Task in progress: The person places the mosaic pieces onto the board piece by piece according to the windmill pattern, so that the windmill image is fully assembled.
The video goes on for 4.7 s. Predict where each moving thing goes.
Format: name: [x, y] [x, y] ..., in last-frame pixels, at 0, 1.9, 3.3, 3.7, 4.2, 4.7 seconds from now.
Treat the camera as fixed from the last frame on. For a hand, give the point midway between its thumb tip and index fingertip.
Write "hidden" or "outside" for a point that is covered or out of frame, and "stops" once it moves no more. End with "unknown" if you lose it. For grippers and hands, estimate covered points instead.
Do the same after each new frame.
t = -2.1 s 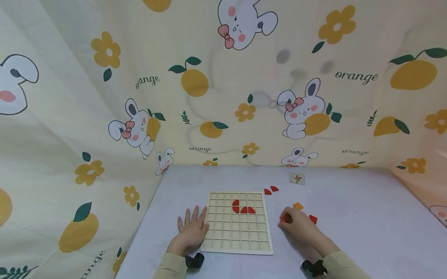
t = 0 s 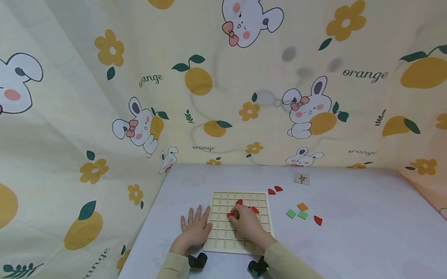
red quarter-circle mosaic piece: [318, 220] hidden [317, 218] [316, 219] [316, 220] [299, 211]
right hand: [233, 216] [312, 208] [322, 221] [322, 220] [321, 219] [301, 210]

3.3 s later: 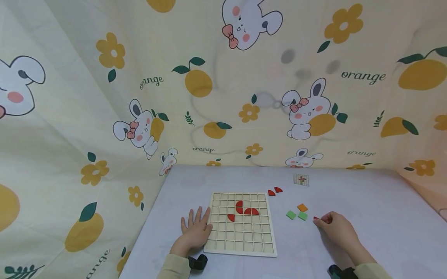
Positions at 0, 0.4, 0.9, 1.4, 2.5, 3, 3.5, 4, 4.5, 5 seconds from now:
red quarter-circle mosaic piece: [317, 219] [316, 220] [316, 221] [299, 212] [238, 216] stops
right hand: [322, 222] [321, 221] [320, 220] [301, 211] [241, 216] [240, 217] [241, 216] [265, 194] [273, 191] [274, 193]

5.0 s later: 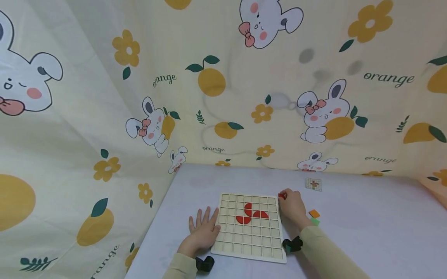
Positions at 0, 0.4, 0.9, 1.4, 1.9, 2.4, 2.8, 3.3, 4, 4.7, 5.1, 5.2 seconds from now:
red quarter-circle mosaic piece: [281, 195] [283, 199] [287, 202] [286, 206] [273, 212] [257, 219] stops
right hand: [285, 197] [287, 200] [289, 205] [291, 206] [276, 213] [262, 219] [261, 221] [262, 223] [262, 223] [286, 196] [291, 191] [291, 192]

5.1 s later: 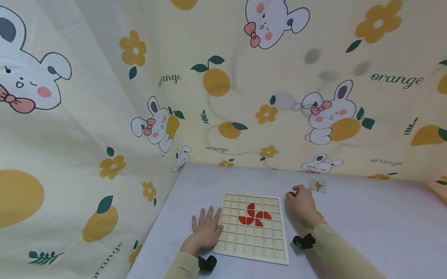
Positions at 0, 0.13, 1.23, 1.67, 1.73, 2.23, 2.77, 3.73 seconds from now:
red quarter-circle mosaic piece: [293, 194] [292, 194] [289, 199] [289, 208] [289, 209] [292, 211] [286, 213] [264, 228]
right hand: [295, 192] [295, 193] [294, 202] [294, 210] [293, 211] [294, 215] [290, 216] [270, 225]

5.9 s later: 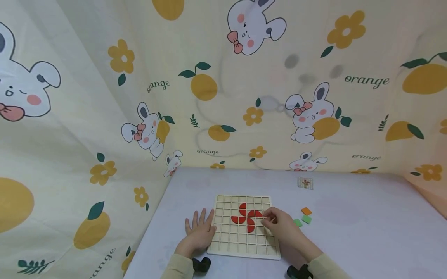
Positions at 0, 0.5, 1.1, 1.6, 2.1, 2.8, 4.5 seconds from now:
green square mosaic piece: [307, 219] [306, 219] [305, 218] [305, 218] [307, 219] [293, 213] [242, 228]
right hand: [266, 219] [302, 213] [313, 216] [312, 219] [313, 220] [299, 213] [246, 227]

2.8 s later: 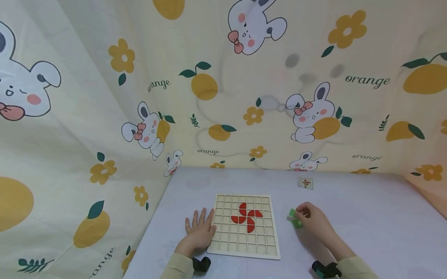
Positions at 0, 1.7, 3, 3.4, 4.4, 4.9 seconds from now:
green square mosaic piece: [293, 213] [242, 228] stops
right hand: [299, 212] [246, 226] [251, 225] [277, 213] [311, 209] [312, 212]

